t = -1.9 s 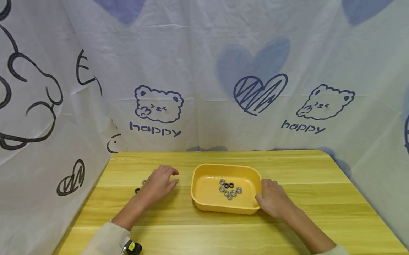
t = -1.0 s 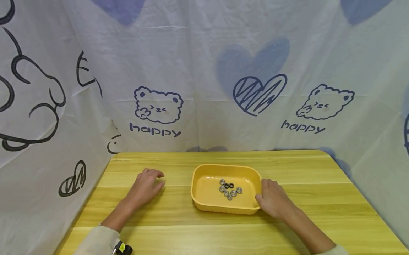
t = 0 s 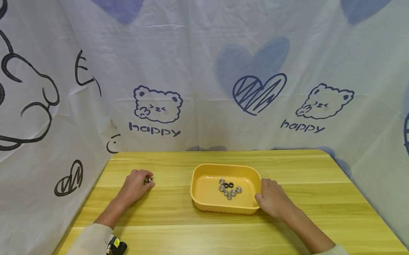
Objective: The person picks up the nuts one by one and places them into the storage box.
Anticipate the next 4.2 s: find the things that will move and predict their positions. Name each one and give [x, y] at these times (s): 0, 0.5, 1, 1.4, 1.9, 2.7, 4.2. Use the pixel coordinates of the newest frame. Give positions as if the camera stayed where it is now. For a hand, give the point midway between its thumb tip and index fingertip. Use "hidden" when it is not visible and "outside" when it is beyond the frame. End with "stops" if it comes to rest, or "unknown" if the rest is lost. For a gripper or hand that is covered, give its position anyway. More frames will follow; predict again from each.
silver hex nut: [150, 180] [150, 180] [150, 180] [150, 180] [151, 180] [153, 175] [186, 169]
left hand: [155, 176] [154, 177] [153, 178] [153, 178] [154, 178] [156, 174] [187, 170]

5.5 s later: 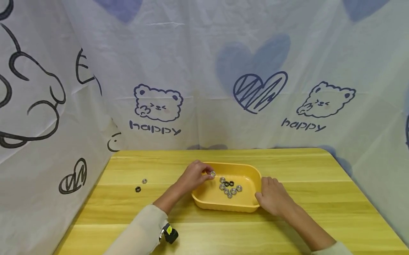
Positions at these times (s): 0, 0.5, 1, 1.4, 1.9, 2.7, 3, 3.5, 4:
silver hex nut: [213, 174] [216, 175] [219, 179] [219, 180] [219, 183] stops
left hand: [212, 172] [215, 173] [216, 176] [216, 178] [216, 180] [218, 182] [218, 182] [217, 183] [215, 181]

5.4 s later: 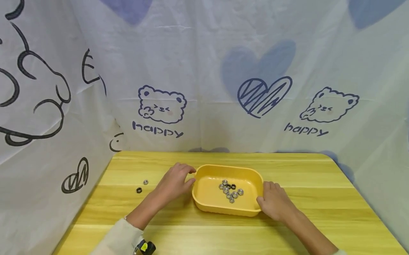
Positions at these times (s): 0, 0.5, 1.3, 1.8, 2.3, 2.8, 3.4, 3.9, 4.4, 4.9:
left hand: [195, 173] [181, 174] [159, 178] [149, 180] [146, 185] [145, 184] [145, 185] [145, 185] [145, 182] [143, 182]

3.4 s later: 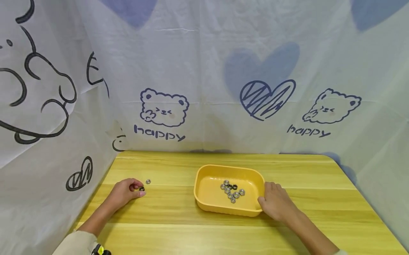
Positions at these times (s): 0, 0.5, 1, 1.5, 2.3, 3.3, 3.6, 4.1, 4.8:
black hex nut: [142, 189] [141, 189] [142, 185] [141, 185] [152, 178] [173, 172] [183, 172] [201, 173] [215, 175]
left hand: [147, 186] [146, 186] [146, 183] [145, 183] [155, 175] [175, 171] [184, 171] [200, 171] [214, 173]

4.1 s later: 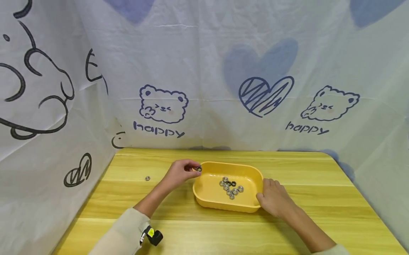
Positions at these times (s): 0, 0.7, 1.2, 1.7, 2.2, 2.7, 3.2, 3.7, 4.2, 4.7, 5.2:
black hex nut: [199, 169] [213, 171] [217, 171] [220, 171] [221, 174] [221, 176] [220, 179] stops
left hand: [199, 168] [213, 170] [216, 169] [219, 170] [220, 172] [220, 175] [219, 177] stops

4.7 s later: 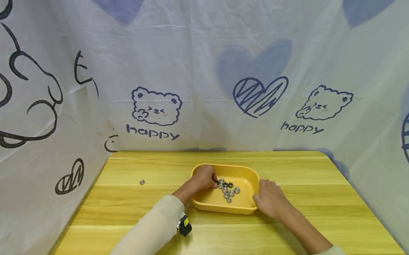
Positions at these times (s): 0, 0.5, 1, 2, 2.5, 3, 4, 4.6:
left hand: [215, 181] [213, 181] [214, 174] [195, 170] [181, 172] [169, 173] [150, 176] [146, 179]

